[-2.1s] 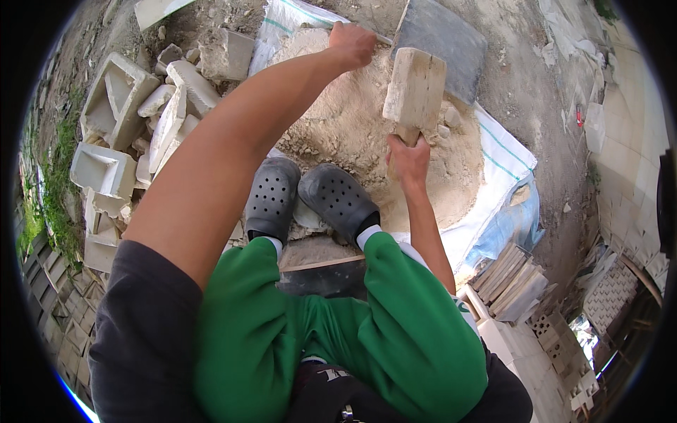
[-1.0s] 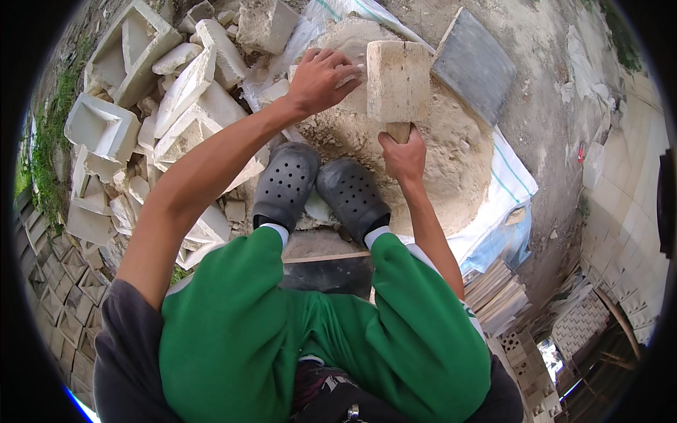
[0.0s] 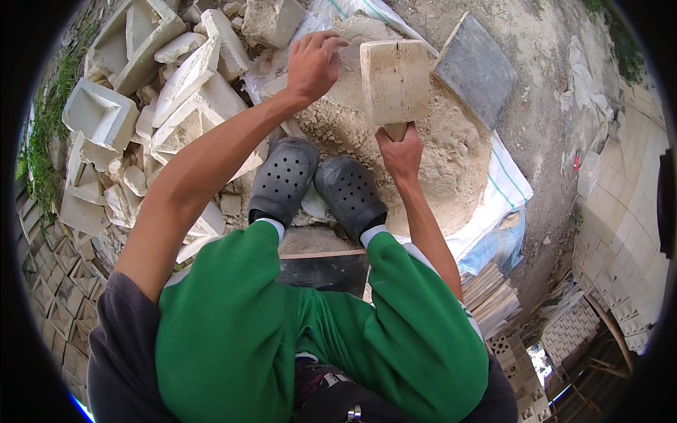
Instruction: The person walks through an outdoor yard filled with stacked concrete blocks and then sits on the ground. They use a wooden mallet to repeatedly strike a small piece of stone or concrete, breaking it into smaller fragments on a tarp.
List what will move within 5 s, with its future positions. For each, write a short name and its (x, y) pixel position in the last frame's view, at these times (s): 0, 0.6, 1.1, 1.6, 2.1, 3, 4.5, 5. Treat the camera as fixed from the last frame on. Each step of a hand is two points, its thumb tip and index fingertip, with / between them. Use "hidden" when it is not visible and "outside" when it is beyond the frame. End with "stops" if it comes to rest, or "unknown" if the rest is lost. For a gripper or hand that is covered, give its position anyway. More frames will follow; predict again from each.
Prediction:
wooden mallet: (395, 87) (386, 84) (379, 82) (377, 87) (392, 78) (406, 87) (403, 66) (390, 71)
small concrete fragment: (346, 57) (343, 59) (330, 58) (329, 59) (329, 78) (363, 65) (328, 58) (328, 58)
left hand: (335, 54)/(345, 44) (331, 55)/(343, 44) (317, 48)/(328, 34) (319, 51)/(327, 37) (343, 85)/(341, 76) (364, 67)/(365, 60) (320, 47)/(327, 35) (320, 52)/(327, 39)
right hand: (380, 129)/(395, 123) (381, 127)/(398, 121) (376, 127)/(393, 119) (373, 129)/(391, 121) (382, 120)/(398, 112) (386, 126)/(398, 126) (384, 110)/(400, 105) (381, 116)/(398, 109)

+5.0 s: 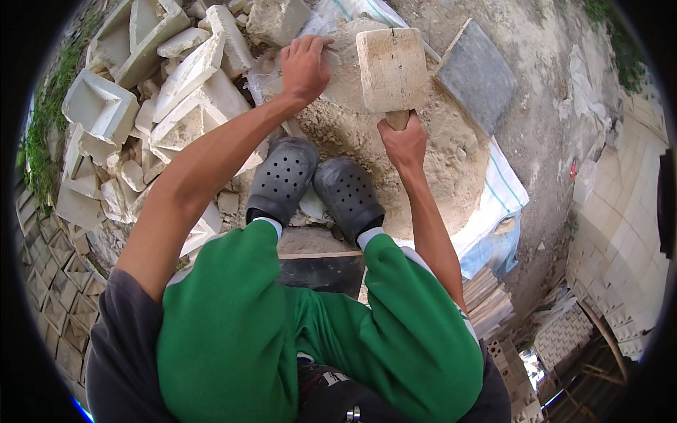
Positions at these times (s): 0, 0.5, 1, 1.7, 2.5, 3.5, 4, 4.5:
wooden mallet: (392, 74) (385, 76) (385, 74) (399, 67) (428, 72) (391, 75) (387, 75) (390, 90)
left hand: (323, 52)/(331, 40) (333, 57)/(340, 47) (329, 59)/(336, 46) (333, 65)/(335, 50) (337, 73)/(340, 53) unknown
right hand: (382, 118)/(398, 113) (381, 123)/(399, 111) (380, 122)/(396, 112) (381, 114)/(399, 106) (397, 111)/(403, 108) (383, 122)/(400, 113) (380, 124)/(397, 113) (381, 136)/(396, 125)

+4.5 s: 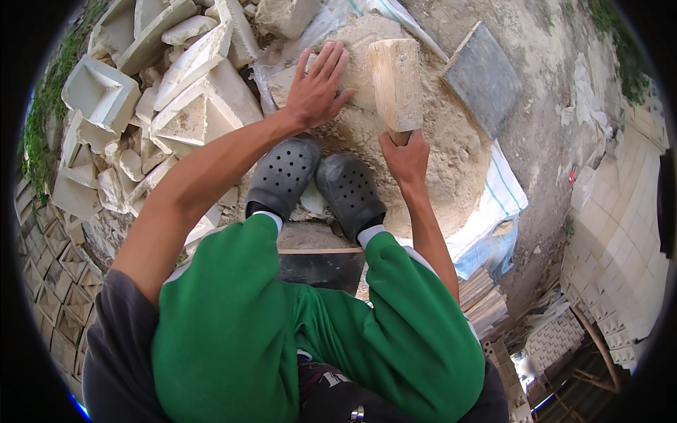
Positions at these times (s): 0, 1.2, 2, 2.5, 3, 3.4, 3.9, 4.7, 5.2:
wooden mallet: (397, 88) (388, 78) (392, 72) (392, 71) (388, 60) (390, 72) (382, 74) (367, 83) (357, 75)
left hand: (352, 91)/(345, 52) (343, 84)/(335, 44) (337, 73)/(328, 38) (342, 75)/(333, 39) (343, 75)/(335, 38) (343, 78)/(337, 42) (342, 79)/(334, 43) (321, 52)/(320, 28) (319, 59)/(318, 37)
right hand: (385, 133)/(401, 123) (379, 126)/(394, 111) (380, 116)/(398, 107) (383, 121)/(399, 110) (384, 111)/(402, 105) (382, 119)/(398, 111) (378, 126)/(395, 117) (379, 133)/(393, 126) (370, 130)/(386, 119)

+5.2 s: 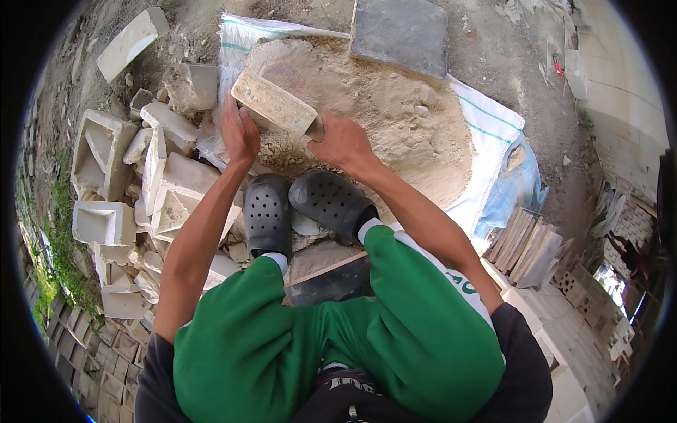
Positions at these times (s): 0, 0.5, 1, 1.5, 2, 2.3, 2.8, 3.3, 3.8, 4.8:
wooden mallet: (275, 104) (273, 113) (361, 75) (365, 83) (382, 84) (386, 85) (394, 87) (398, 91) (405, 99) (401, 97)
left hand: (244, 108)/(233, 91) (235, 107)/(228, 93) (280, 97)/(250, 75) (299, 104)/(276, 75) (321, 94)/(302, 63) (333, 85)/(334, 70) (329, 81)/(326, 77) (335, 76)/(328, 71) (318, 82)/(322, 63) (322, 74)/(324, 66)
right hand: (313, 142)/(325, 123) (309, 148)/(320, 127) (358, 128)/(371, 122) (363, 132)/(374, 129) (371, 132)/(378, 131) (372, 134)/(379, 132) (377, 134)/(384, 133) (382, 137)/(389, 136) (391, 142)/(396, 141) (389, 142)/(395, 141)

